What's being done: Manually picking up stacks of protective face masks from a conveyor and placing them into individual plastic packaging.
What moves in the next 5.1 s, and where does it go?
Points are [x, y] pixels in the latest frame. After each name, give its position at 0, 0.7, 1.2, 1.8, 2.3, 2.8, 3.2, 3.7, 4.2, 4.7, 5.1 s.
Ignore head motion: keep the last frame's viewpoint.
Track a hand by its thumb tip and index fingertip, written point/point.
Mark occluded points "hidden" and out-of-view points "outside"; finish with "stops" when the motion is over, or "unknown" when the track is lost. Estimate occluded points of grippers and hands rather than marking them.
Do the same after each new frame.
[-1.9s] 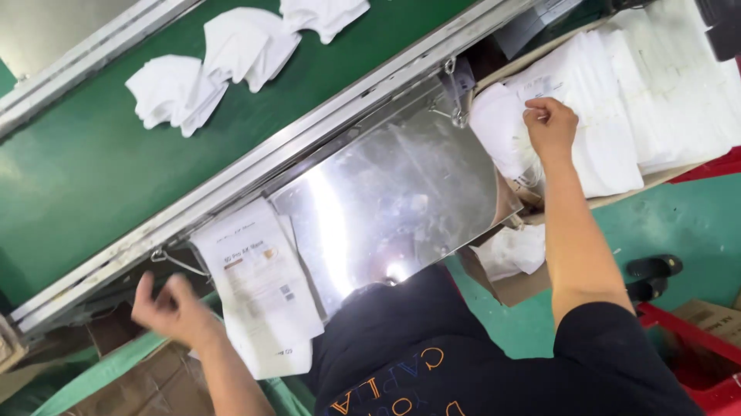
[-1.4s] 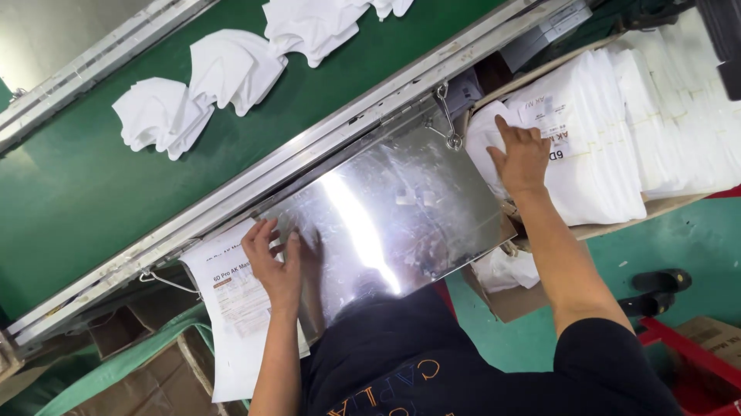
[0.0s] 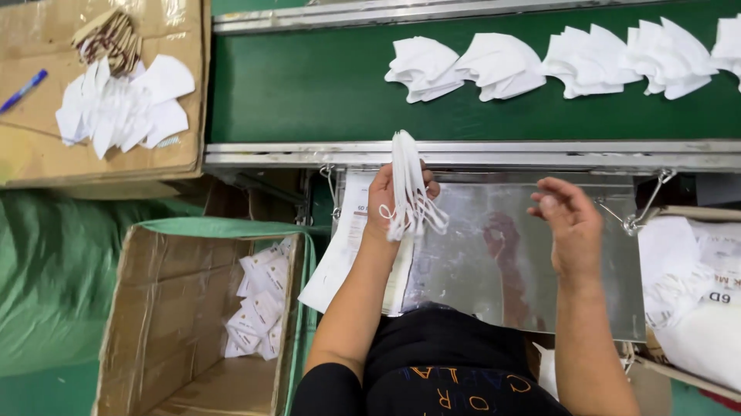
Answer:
stack of white face masks: [408, 185] [363, 55] [362, 83] [428, 75] [429, 115] [459, 179] [454, 237] [476, 220] [505, 207] [489, 212] [459, 215]
printed plastic mask pouch: [357, 248] [357, 248] [357, 248] [357, 248] [357, 248] [357, 248] [357, 248] [375, 234] [378, 237] [377, 241] [445, 269]
left hand: [392, 163]/[411, 158] [348, 23]/[348, 22] [365, 77]/[332, 69] [427, 101]/[413, 40] [417, 121]/[407, 82] [383, 152]/[381, 132] [445, 263]/[455, 214] [381, 207]/[379, 197] [376, 208]/[375, 208] [382, 207]/[380, 206] [447, 244]/[448, 230]
right hand: [547, 199]/[547, 183] [486, 85]/[522, 42] [426, 87]/[421, 58] [417, 97]/[447, 18] [424, 106]/[427, 83] [453, 185]/[467, 170] [449, 252]/[461, 213] [494, 218]/[489, 201] [516, 204]/[528, 184] [499, 206]/[510, 181] [449, 236]/[457, 193]

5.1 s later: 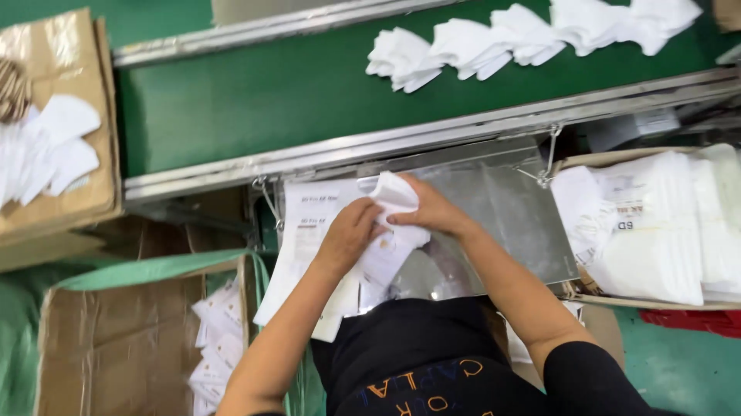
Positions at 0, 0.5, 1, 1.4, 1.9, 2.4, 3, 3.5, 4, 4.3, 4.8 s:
stack of white face masks: [396, 199] [410, 176] [424, 191] [391, 177] [381, 192] [381, 225] hidden hidden hidden hidden hidden
stack of white face masks: hidden hidden hidden hidden hidden hidden [581, 185] [581, 185] [581, 185] [572, 189] [600, 187]
printed plastic mask pouch: [388, 248] [384, 234] [368, 253] [366, 233] [379, 224] [382, 248] [411, 244] [412, 246] [424, 189] [439, 192] [439, 192]
left hand: [389, 227]/[386, 213] [392, 227]/[384, 218] [391, 230]/[390, 222] [393, 218]/[392, 211] [383, 220]/[367, 178] [372, 229]/[368, 210] [397, 224]/[395, 217] [402, 214]/[396, 217] [394, 164]/[373, 170] [411, 196]/[387, 175] [414, 186]/[406, 179]
right hand: [392, 221]/[391, 180] [409, 184]/[413, 160] [421, 193]/[407, 170] [393, 194]/[373, 157] [404, 213]/[382, 182] [413, 242]/[390, 221] [414, 235]/[403, 224] [406, 228]/[414, 217] [573, 187]/[579, 185] [563, 193]/[589, 171] [616, 182]/[633, 161]

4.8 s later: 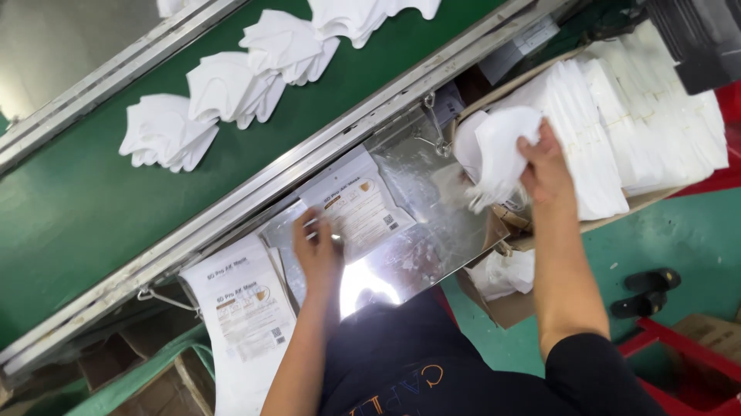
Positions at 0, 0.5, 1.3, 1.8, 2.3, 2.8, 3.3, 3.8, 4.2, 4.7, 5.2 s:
stack of white face masks: [502, 153] [314, 230] [188, 182] [186, 143] [189, 131] [208, 132] [213, 144] [296, 185] [292, 284] [301, 289] [314, 253]
printed plastic mask pouch: [249, 324] [249, 324] [249, 324] [249, 324] [249, 324] [249, 324] [249, 324] [249, 324] [249, 324] [249, 324] [255, 308]
left hand: [328, 218]/[319, 210] [284, 213]/[305, 198] [157, 174]/[155, 161] [176, 134]/[142, 141] [176, 113]/[179, 128] [231, 158]/[184, 108] [224, 147]/[189, 115] [169, 254]/[160, 244] [309, 301]/[275, 258] [321, 306]/[281, 265] [237, 280]/[229, 273]
right hand: [515, 142]/[524, 113] [324, 247]/[312, 143] [309, 92]/[313, 48] [228, 137]/[207, 85] [212, 189]/[178, 123] [205, 158]/[165, 73] [198, 147]/[171, 91] [236, 162]/[240, 144] [296, 289]/[285, 259] [311, 312]/[287, 252] [324, 251]/[315, 227]

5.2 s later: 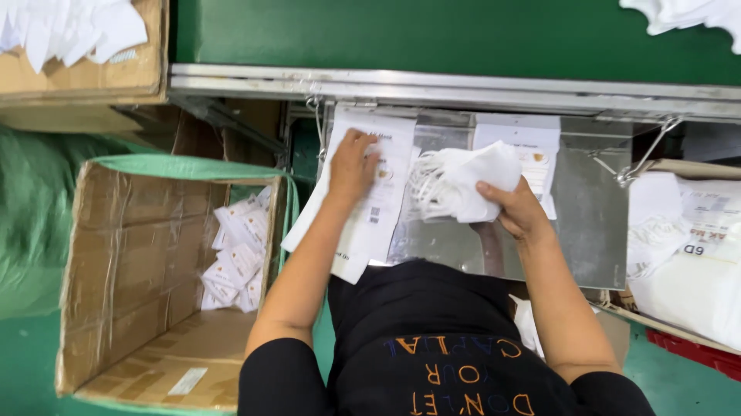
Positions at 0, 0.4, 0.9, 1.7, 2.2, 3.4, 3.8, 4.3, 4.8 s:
stack of white face masks: [465, 183] [493, 146] [454, 147] [483, 147] [463, 133] [446, 198] hidden hidden hidden
stack of white face masks: hidden hidden hidden hidden hidden [693, 199] [693, 199] [693, 199] [660, 196]
printed plastic mask pouch: [370, 191] [365, 192] [436, 207] [426, 196] [431, 194] [460, 225] [490, 206] [486, 210] [497, 146]
left hand: [381, 158]/[378, 148] [369, 166]/[368, 157] [427, 180]/[435, 173] [440, 186]/[447, 177] [450, 186]/[456, 178] [457, 205]/[440, 185] [440, 178]/[441, 176] [444, 168]/[440, 171] [454, 148]/[428, 119]
right hand: [476, 187]/[473, 164] [506, 151]/[518, 118] [447, 169]/[447, 134] [491, 146]/[477, 115] [470, 164]/[454, 117] [464, 212]/[451, 202] [472, 192]/[465, 170] [487, 223]/[482, 214] [656, 180]/[701, 165]

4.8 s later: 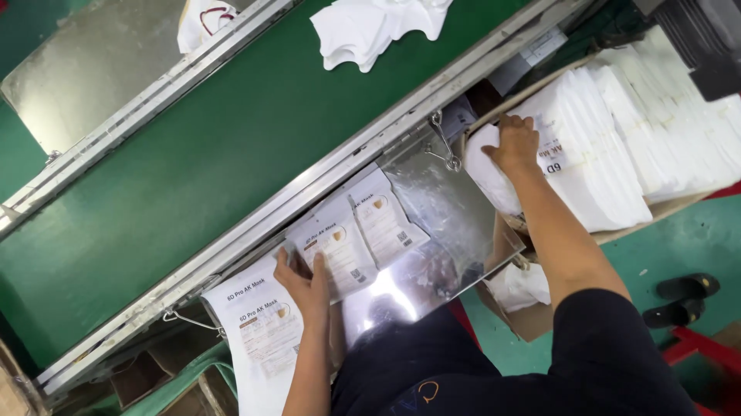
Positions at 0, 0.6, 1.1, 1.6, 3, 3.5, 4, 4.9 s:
stack of white face masks: [491, 168] [465, 175] [318, 293] [316, 296] [344, 51] [283, 76] [304, 77] [248, 85]
printed plastic mask pouch: [332, 248] [302, 284] stops
left hand: [316, 256]/[279, 250] [356, 233]/[352, 219] [307, 245]/[328, 230] [299, 249]/[322, 232] [330, 42]/[312, 45] [253, 43]/[289, 78] [304, 75]/[273, 59] [258, 98]/[227, 74]
right hand: [483, 151]/[501, 119] [481, 155]/[491, 130] [337, 301]/[317, 247] [344, 292]/[329, 252] outside [298, 119]/[292, 72] outside [303, 132]/[298, 71]

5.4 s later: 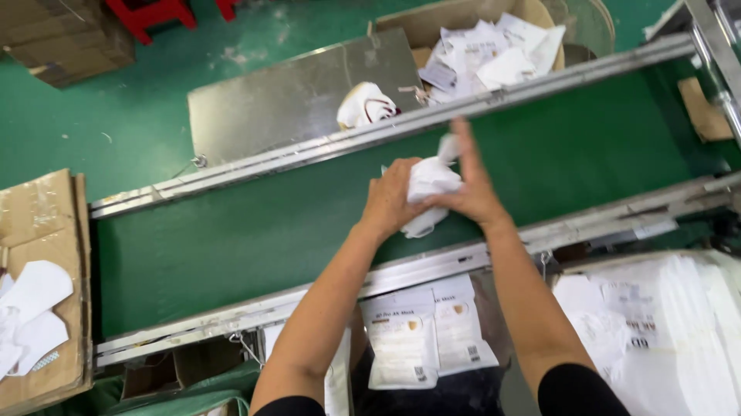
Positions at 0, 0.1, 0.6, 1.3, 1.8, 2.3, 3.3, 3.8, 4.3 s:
stack of white face masks: [428, 191] [432, 187] [430, 193] [407, 201] [386, 206] [415, 149] [352, 218] [368, 224] [398, 248]
left hand: [425, 205]/[415, 154] [427, 214]/[415, 160] [437, 214]/[419, 143] [409, 225]/[396, 168] [388, 211]/[379, 174] [298, 228]/[281, 216] [359, 245]/[341, 190] [267, 269]/[261, 274] [321, 331]/[316, 327]
right hand: [422, 208]/[446, 127] [432, 192]/[467, 114] [429, 195]/[441, 142] [414, 221]/[417, 167] [384, 212]/[385, 179] [417, 152]/[400, 152] [341, 235]/[354, 186] [382, 217]/[377, 198] [405, 243]/[413, 216]

